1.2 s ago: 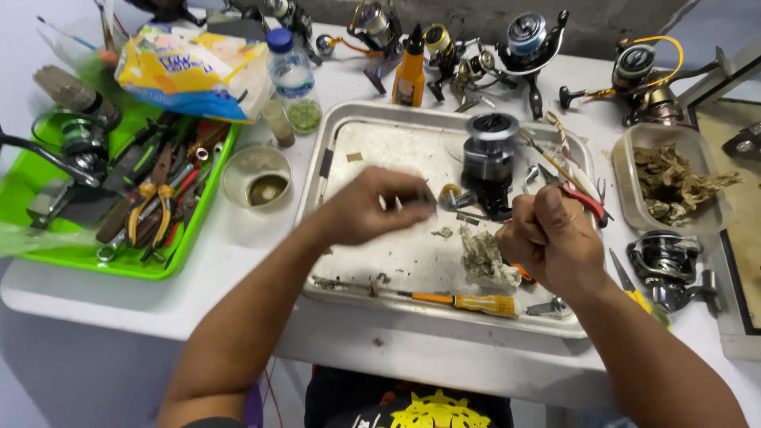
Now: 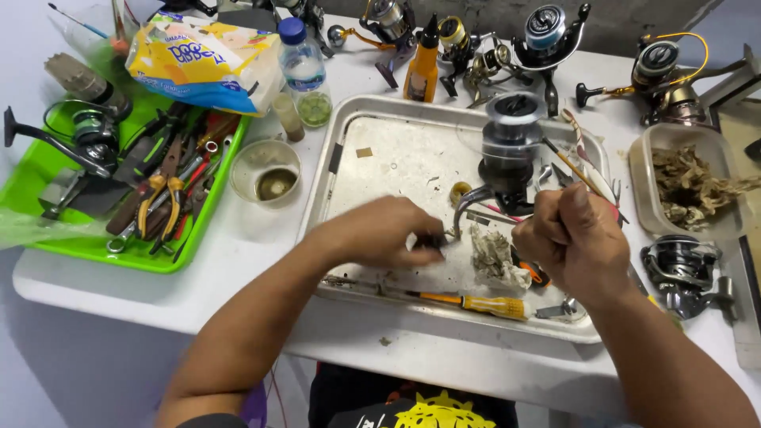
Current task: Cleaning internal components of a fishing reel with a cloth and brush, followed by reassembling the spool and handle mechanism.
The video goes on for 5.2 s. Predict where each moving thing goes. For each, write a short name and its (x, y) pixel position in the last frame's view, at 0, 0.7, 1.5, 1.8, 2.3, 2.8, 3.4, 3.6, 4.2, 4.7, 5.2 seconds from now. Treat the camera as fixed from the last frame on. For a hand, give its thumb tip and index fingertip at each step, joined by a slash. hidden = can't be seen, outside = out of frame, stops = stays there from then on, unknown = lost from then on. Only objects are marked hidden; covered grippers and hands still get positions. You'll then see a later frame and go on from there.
black and silver spinning reel: (508, 160) (521, 159) (487, 164) (488, 167) (490, 162) (492, 161) (495, 158) (493, 153) (492, 158) (508, 154) (506, 156)
left hand: (437, 260)/(430, 255) (368, 133)/(364, 110) (394, 151)/(395, 153) (396, 151)/(393, 154) (396, 154)/(396, 155) (395, 138)/(397, 147) (441, 243)/(448, 231) (399, 165)/(400, 157) (434, 204)/(430, 209) (362, 137)/(357, 102) (366, 139)/(366, 115)
right hand: (577, 191)/(562, 241) (612, 173)/(582, 233) (579, 185)/(572, 233) (581, 186)/(574, 231) (577, 185)/(569, 230) (572, 182)/(563, 228) (554, 185)/(550, 228) (546, 195)/(546, 237) (542, 196)/(543, 240) (589, 184)/(577, 234) (590, 178)/(576, 226)

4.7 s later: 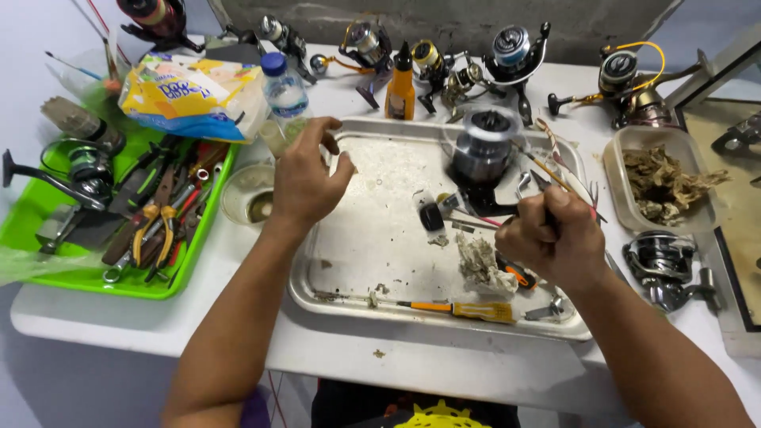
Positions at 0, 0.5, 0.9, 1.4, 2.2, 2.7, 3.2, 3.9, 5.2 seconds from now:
black and silver spinning reel: (482, 166) (481, 169) (477, 169) (480, 165) (480, 165) (468, 174) (472, 170) (472, 168) (468, 179)
left hand: (346, 160)/(339, 128) (350, 162)/(348, 139) (355, 163)/(354, 142) (360, 154)/(363, 150) (428, 258)/(416, 207) (401, 187)/(398, 174) (431, 223)/(430, 206) (398, 187)/(390, 184) (397, 181)/(391, 183)
right hand: (557, 190)/(553, 238) (559, 184)/(553, 230) (551, 187)/(546, 234) (549, 188)/(546, 234) (543, 186)/(540, 232) (522, 200)/(527, 240) (518, 199)/(522, 241) (523, 203)/(525, 247) (523, 211)/(519, 253)

